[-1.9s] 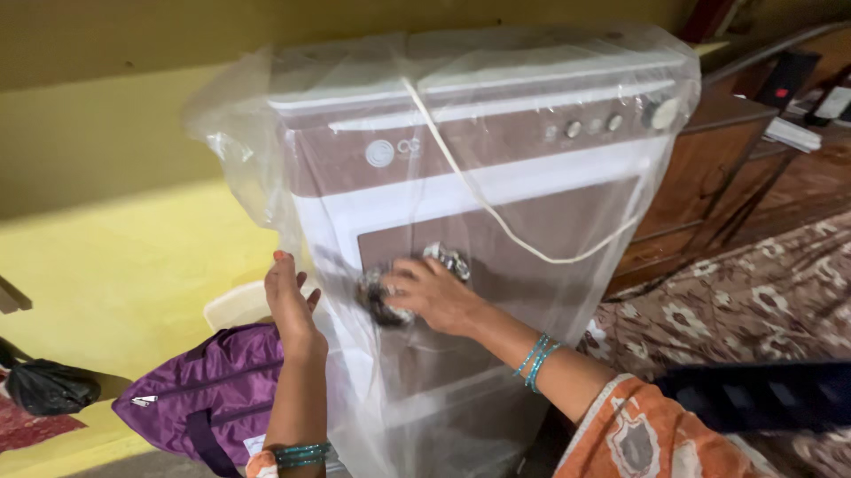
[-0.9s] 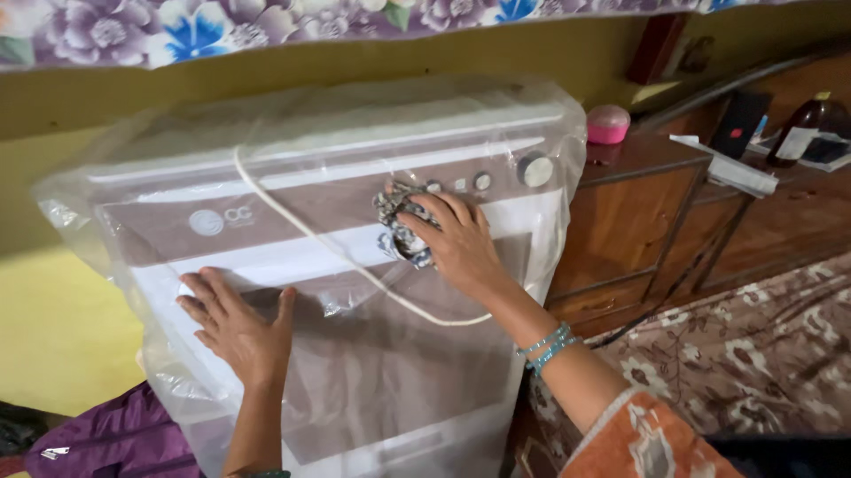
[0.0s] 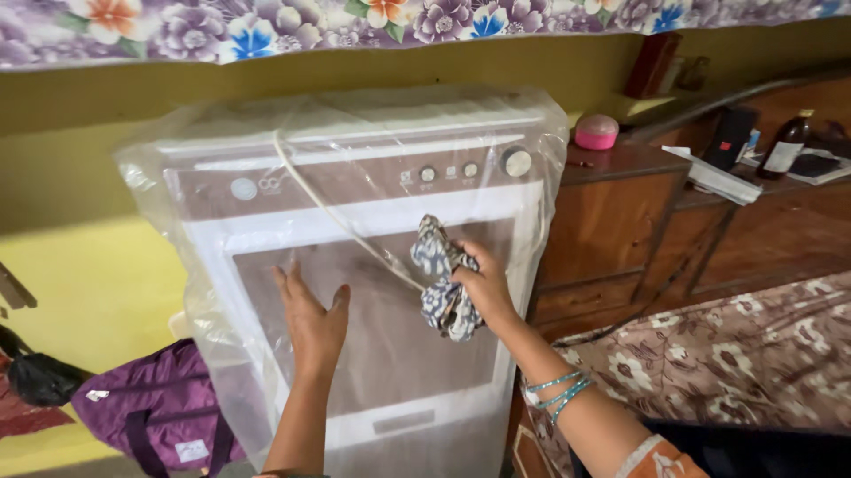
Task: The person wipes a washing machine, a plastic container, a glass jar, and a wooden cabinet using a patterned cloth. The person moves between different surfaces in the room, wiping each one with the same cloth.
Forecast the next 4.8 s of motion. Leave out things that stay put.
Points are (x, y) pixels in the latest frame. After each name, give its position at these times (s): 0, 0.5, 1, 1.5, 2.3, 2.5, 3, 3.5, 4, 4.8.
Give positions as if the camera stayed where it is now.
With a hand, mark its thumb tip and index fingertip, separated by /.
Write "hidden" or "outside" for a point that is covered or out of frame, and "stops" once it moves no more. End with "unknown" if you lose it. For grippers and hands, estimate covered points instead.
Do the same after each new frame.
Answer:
blue-and-white patterned cloth: (444, 279) (523, 334) (713, 390) (822, 453) outside outside outside outside (774, 469) (742, 395)
long dark blue plastic tray: (745, 451) (745, 451) (745, 451) (745, 451) (696, 443) (676, 446) (664, 453) (686, 463) (743, 429) (722, 333)
left hand: (346, 290)/(292, 261) (393, 330)/(347, 299) (562, 361)/(533, 324) (667, 398)/(641, 371) (687, 419)/(657, 389) (678, 416)/(627, 393) (657, 408)/(629, 402) (688, 434)/(668, 434) (744, 433)/(713, 417) (720, 416)/(642, 307)
right hand: (456, 275)/(451, 248) (517, 304)/(522, 292) (732, 347)/(756, 328) (841, 418)/(844, 380) (799, 454)/(796, 430) (793, 459)/(788, 438) (787, 461)/(779, 446) (747, 425)/(742, 452) (797, 423)/(784, 427) (760, 322)/(749, 322)

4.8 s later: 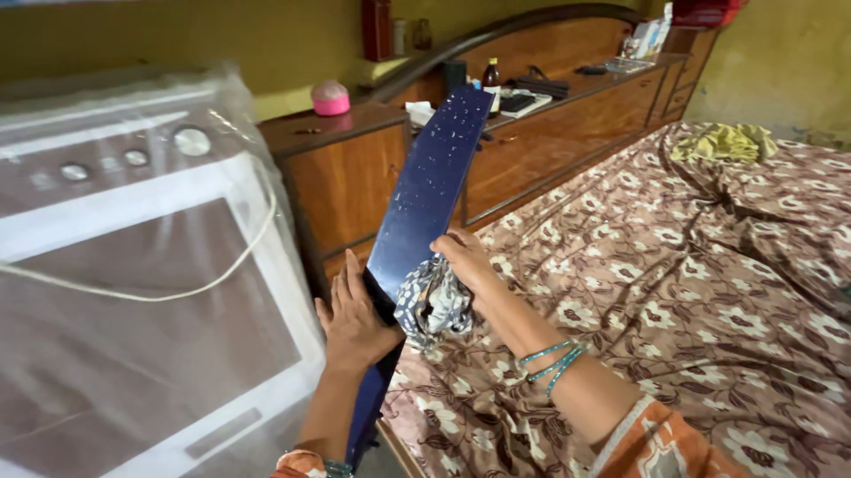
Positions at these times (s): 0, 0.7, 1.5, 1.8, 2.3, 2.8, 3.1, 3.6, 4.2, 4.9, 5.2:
blue-and-white patterned cloth: (432, 303) (315, 304) (151, 381) (207, 343) (233, 222) (217, 152) (221, 97) (198, 40) (196, 3) outside (170, 3)
long dark blue plastic tray: (406, 259) (233, 266) outside outside outside outside outside outside outside outside outside
left hand: (412, 323)/(344, 253) (280, 306)/(193, 272) (13, 296)/(52, 283) (10, 289)/(54, 278) (42, 254)/(85, 269) outside outside outside outside outside outside
right hand: (434, 245)/(430, 247) (303, 229)/(300, 232) (42, 385)/(46, 309) (125, 363)/(80, 318) (145, 250)/(118, 243) (143, 179)/(115, 177) (151, 123)/(123, 115) (137, 67)/(103, 56) (115, 46)/(99, 18) outside outside

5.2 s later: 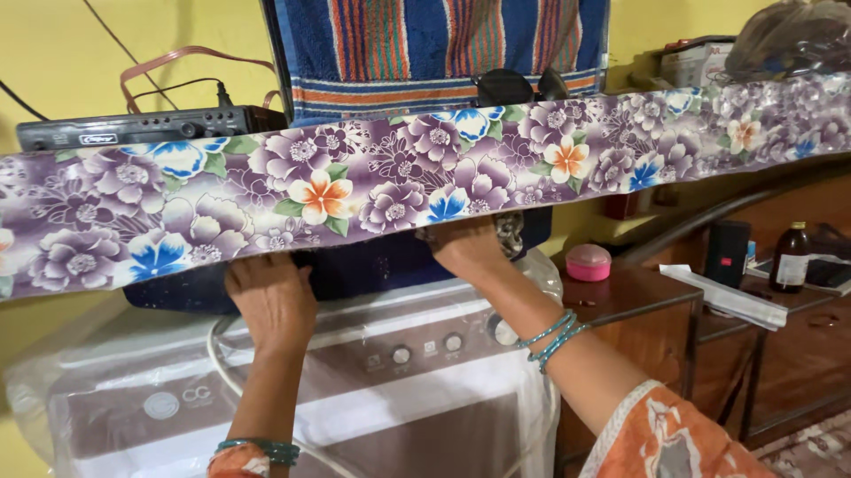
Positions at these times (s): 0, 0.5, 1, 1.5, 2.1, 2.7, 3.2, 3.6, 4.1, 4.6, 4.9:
blue-and-white patterned cloth: (503, 234) (485, 236) (474, 241) (367, 261) (336, 415) outside hidden hidden hidden hidden hidden
long dark blue plastic tray: (356, 266) (348, 260) (344, 263) (332, 268) (438, 332) (438, 332) (438, 332) (438, 332) hidden hidden hidden
left hand: (309, 271)/(278, 249) (320, 285)/(280, 250) (319, 291)/(287, 247) (329, 257)/(312, 235) (296, 392)/(348, 359) outside unknown
right hand: (426, 228)/(422, 208) (428, 235)/(410, 214) (427, 248)/(403, 222) (385, 286)/(388, 220) (361, 476)/(328, 418) outside/(243, 473) unknown

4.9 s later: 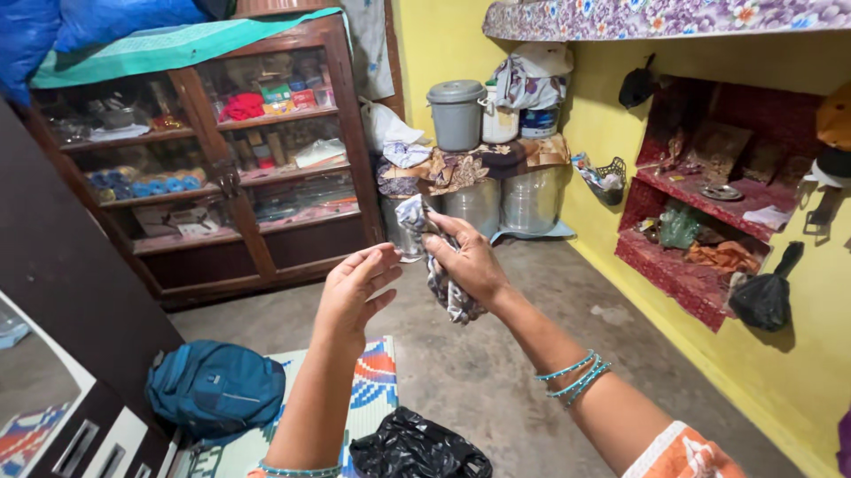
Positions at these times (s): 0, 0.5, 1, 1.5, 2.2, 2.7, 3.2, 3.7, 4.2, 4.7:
blue-and-white patterned cloth: (439, 260) (373, 251) (319, 260) (311, 278) (447, 227) (541, 193) (562, 173) (547, 145) (528, 117) (498, 87)
left hand: (378, 253)/(390, 248) (337, 248)/(345, 243) (300, 258)/(315, 255) (256, 281)/(261, 274) (385, 217)/(394, 214) (477, 177)/(486, 176) (505, 151)/(516, 151) (503, 130)/(512, 131) (496, 107)/(504, 109) (471, 83)/(478, 84)
right hand: (428, 238)/(429, 213) (368, 243)/(363, 212) (333, 275)/(316, 248) (301, 267)/(291, 242) (442, 207)/(442, 189) (540, 172)/(540, 161) (564, 152)/(572, 150) (547, 126)/(563, 115) (529, 102)/(539, 92) (494, 76)/(505, 67)

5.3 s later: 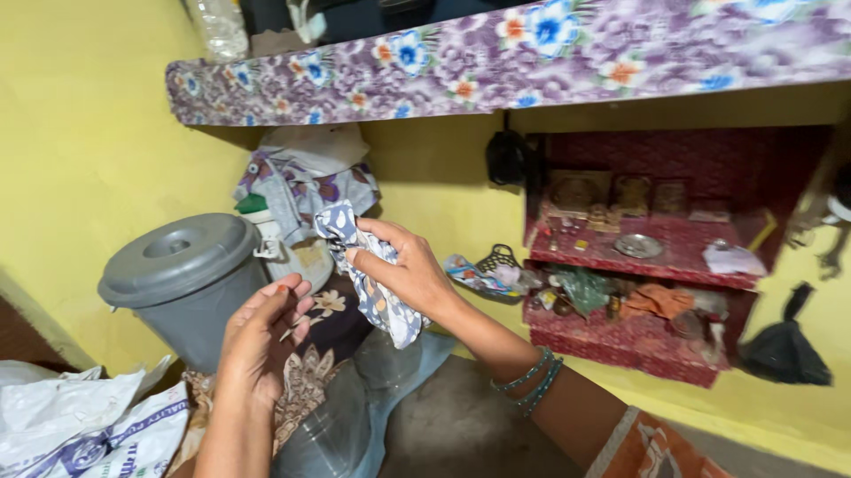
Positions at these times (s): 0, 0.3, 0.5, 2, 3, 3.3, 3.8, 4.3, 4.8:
blue-and-white patterned cloth: (368, 275) (323, 255) (310, 235) (184, 259) (214, 250) (189, 258) (194, 258) (181, 258) (213, 259)
left hand: (284, 289)/(295, 280) (234, 281)/(244, 272) (205, 276)/(214, 270) (147, 273)/(105, 298) (160, 272)/(103, 305) (140, 275)/(108, 311) (129, 317)/(120, 315) (133, 316)/(131, 307) (155, 311)/(160, 306)
right hand: (352, 255)/(350, 227) (306, 236)/(305, 209) (288, 220)/(287, 194) (177, 261)/(173, 251) (216, 257)/(202, 256) (176, 260)/(169, 256) (195, 286)/(185, 293) (159, 290)/(155, 291) (193, 294)/(192, 293)

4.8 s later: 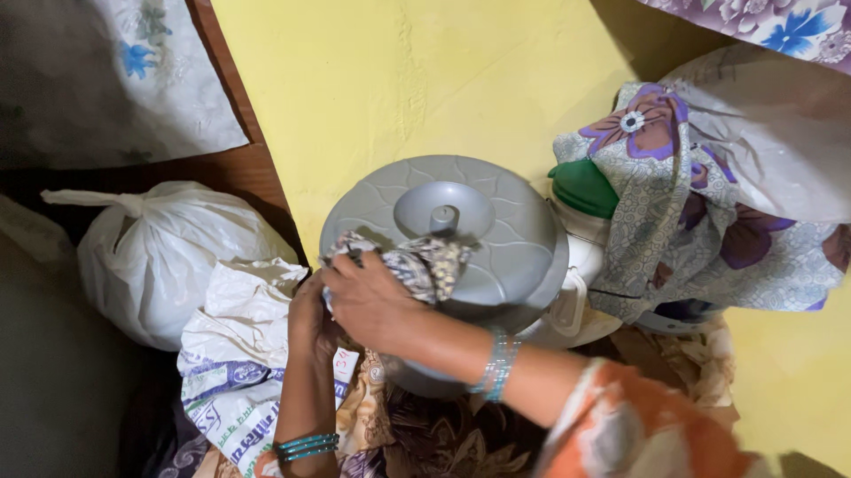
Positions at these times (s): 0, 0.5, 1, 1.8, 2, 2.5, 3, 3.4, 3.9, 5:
blue-and-white patterned cloth: (402, 268) (440, 300) (493, 266) (551, 292) (499, 258) (432, 271) (354, 273) (346, 226) (348, 231) (403, 201)
left hand: (320, 276)/(331, 266) (294, 296)/(305, 300) (318, 308)/(328, 310) (377, 293)/(356, 286) (376, 299)/(358, 295) (357, 324)/(347, 300) (272, 304)/(303, 297) (269, 276)/(297, 281) (308, 265)/(318, 274) (313, 264)/(316, 275)
right hand: (350, 317)/(352, 307) (405, 357)/(394, 342) (470, 290)/(450, 270) (558, 290)/(534, 285) (504, 272)/(495, 240) (388, 282)/(369, 269) (326, 322)/(320, 318) (296, 282)/(303, 272) (310, 240)/(322, 233) (373, 191)/(387, 185)

